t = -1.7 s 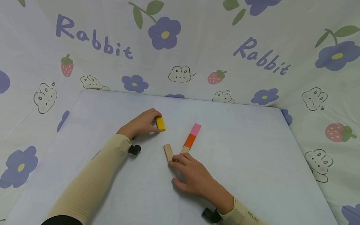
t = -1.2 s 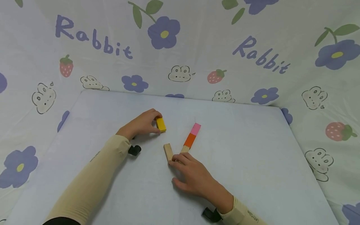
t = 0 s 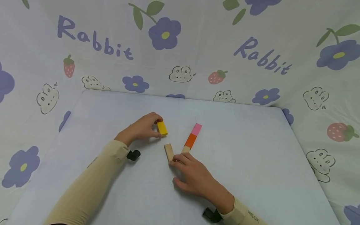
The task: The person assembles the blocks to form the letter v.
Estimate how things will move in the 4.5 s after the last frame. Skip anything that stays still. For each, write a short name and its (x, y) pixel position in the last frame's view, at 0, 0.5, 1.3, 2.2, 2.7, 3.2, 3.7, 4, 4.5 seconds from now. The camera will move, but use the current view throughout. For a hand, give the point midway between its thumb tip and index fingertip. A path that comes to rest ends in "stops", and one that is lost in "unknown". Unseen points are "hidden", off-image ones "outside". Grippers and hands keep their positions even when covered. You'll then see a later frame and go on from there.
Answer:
yellow block: (163, 128) (164, 130) (164, 133) (165, 137) stops
left hand: (167, 127) (168, 129) (169, 132) (170, 135) (170, 136) (170, 136) (170, 134) (168, 131) (160, 125)

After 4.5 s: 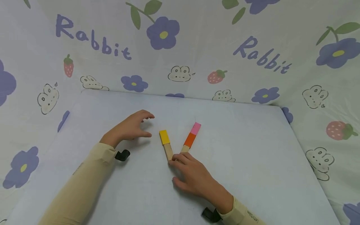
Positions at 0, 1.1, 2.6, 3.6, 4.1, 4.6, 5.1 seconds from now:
dark brown block: (131, 129) (131, 129) (132, 131) (138, 128) (143, 126) (147, 124) (150, 123)
left hand: (159, 125) (141, 126) (140, 130) (145, 127) (150, 125) (153, 124) (156, 123)

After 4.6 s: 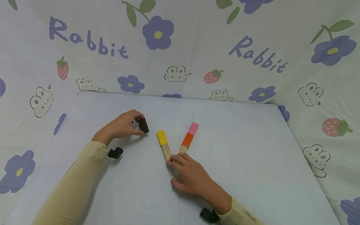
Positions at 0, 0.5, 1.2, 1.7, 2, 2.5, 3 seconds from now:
dark brown block: (143, 126) (147, 124) (151, 123) (154, 123) (156, 123) stops
left hand: (150, 125) (153, 124) (157, 123) (160, 122) (162, 123) stops

